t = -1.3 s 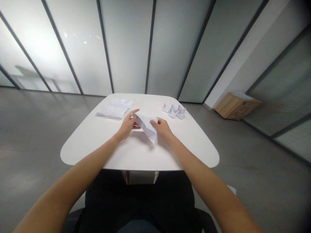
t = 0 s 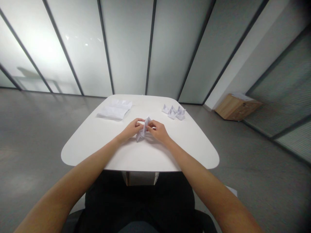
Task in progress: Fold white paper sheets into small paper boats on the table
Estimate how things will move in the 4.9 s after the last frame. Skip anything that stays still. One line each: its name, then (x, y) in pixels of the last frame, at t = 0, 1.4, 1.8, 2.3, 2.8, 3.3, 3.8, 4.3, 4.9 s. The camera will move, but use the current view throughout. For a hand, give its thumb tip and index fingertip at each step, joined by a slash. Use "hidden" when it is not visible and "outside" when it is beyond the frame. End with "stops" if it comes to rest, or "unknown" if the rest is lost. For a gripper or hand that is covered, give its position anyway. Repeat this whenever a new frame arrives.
creased white paper sheet: (144, 129) (149, 129) (150, 125) (151, 122) (152, 119) (146, 120) (141, 121) (126, 106) (116, 110)
left hand: (145, 126)/(145, 122) (147, 129)/(151, 120) (148, 131)/(152, 119) (146, 127)/(151, 117) (145, 123)/(148, 116) (137, 117)/(138, 111) (119, 113)/(124, 111) (110, 106)/(111, 101) (110, 119)/(107, 115)
right hand: (146, 126)/(147, 128) (148, 126)/(147, 120) (149, 124)/(148, 118) (152, 124)/(148, 119) (151, 121)/(152, 121) (156, 119)/(157, 115) (164, 120)/(165, 116) (166, 117)/(166, 114) (166, 120)/(165, 118)

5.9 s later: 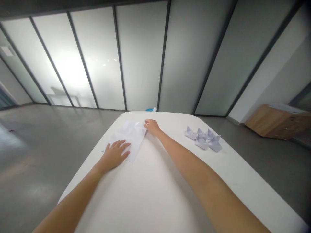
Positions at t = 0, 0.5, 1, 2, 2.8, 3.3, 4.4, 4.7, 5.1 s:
creased white paper sheet: (128, 138) (129, 139) (122, 140) stops
white origami boat paper: (202, 143) (202, 143) (202, 143) (173, 148) (164, 152) (165, 150) (167, 153) (164, 154) (168, 151)
left hand: (128, 151)/(131, 144) (128, 153)/(130, 146) (127, 152)/(129, 145) (171, 153)/(171, 147) (167, 163)/(167, 153) (166, 161)/(167, 152) (174, 165)/(167, 152) (168, 159)/(162, 149) (171, 161)/(167, 150)
right hand: (145, 124)/(144, 121) (143, 128)/(143, 128) (154, 130)/(152, 129) (186, 154)/(184, 156) (174, 157)/(173, 155) (178, 159)/(172, 153) (171, 159)/(171, 161) (176, 157)/(169, 156) (174, 160)/(173, 148)

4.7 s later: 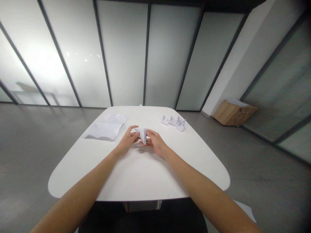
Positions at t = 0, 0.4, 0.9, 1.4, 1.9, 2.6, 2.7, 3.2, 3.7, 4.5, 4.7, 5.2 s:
left hand: (141, 132)/(138, 128) (142, 132)/(141, 128) (142, 137)/(141, 130) (140, 134)/(136, 127) (143, 137)/(142, 128) (137, 138)/(144, 129) (138, 138)/(145, 130) (136, 138)/(141, 126) (137, 133)/(139, 127) (138, 137)/(138, 131) (138, 139)/(138, 132) (138, 139)/(141, 130)
right hand: (146, 130)/(142, 131) (145, 133)/(146, 127) (145, 132)/(142, 132) (144, 133)/(141, 135) (150, 127)/(143, 130) (148, 128)/(140, 134) (149, 127)/(140, 135) (143, 131)/(142, 135) (145, 129)/(142, 131) stops

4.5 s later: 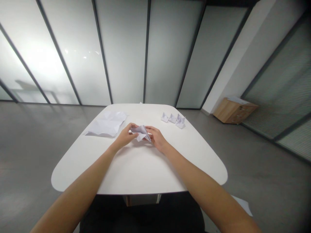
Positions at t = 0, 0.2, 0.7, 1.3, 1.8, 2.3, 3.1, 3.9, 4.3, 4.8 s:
white origami boat paper: (141, 133) (142, 133) (141, 136) (142, 136) (141, 134) (143, 132) (141, 133) (135, 131) (142, 133) (142, 138)
left hand: (138, 134)/(138, 128) (138, 135)/(138, 129) (137, 136)/(141, 127) (137, 135)/(139, 134) (139, 132)/(136, 124) (139, 132)/(141, 131) (142, 131)/(141, 126) (133, 133)/(134, 119) (134, 135)/(141, 124) unknown

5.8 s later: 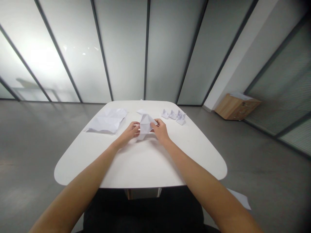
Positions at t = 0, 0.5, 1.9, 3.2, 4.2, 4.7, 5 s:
white origami boat paper: (146, 124) (139, 130) (137, 128) (140, 129) (138, 127) (142, 127) (144, 128)
right hand: (151, 123)/(151, 122) (146, 129)/(143, 126) (144, 129)/(141, 125) (148, 124)/(147, 125) unknown

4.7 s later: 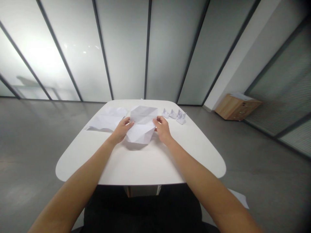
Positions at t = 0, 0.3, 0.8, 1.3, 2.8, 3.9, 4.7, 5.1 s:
white origami boat paper: (142, 125) (144, 126) (146, 117) (138, 121) (106, 119) stops
small white paper boat: (181, 120) (181, 120) (181, 120) (181, 120) (184, 120) (143, 126) stops
left hand: (135, 122)/(136, 118) (137, 123)/(140, 121) (145, 134)/(145, 120) (122, 122)/(122, 115) (101, 127)/(97, 122) (141, 125)/(141, 124) (140, 130)/(141, 121) (140, 131)/(142, 125)
right hand: (154, 119)/(154, 119) (155, 119)/(157, 118) (146, 123)/(146, 124) (159, 119)/(160, 121) (187, 121)/(189, 118) (148, 127)/(147, 125) (144, 127)/(145, 123) (146, 125)/(144, 123)

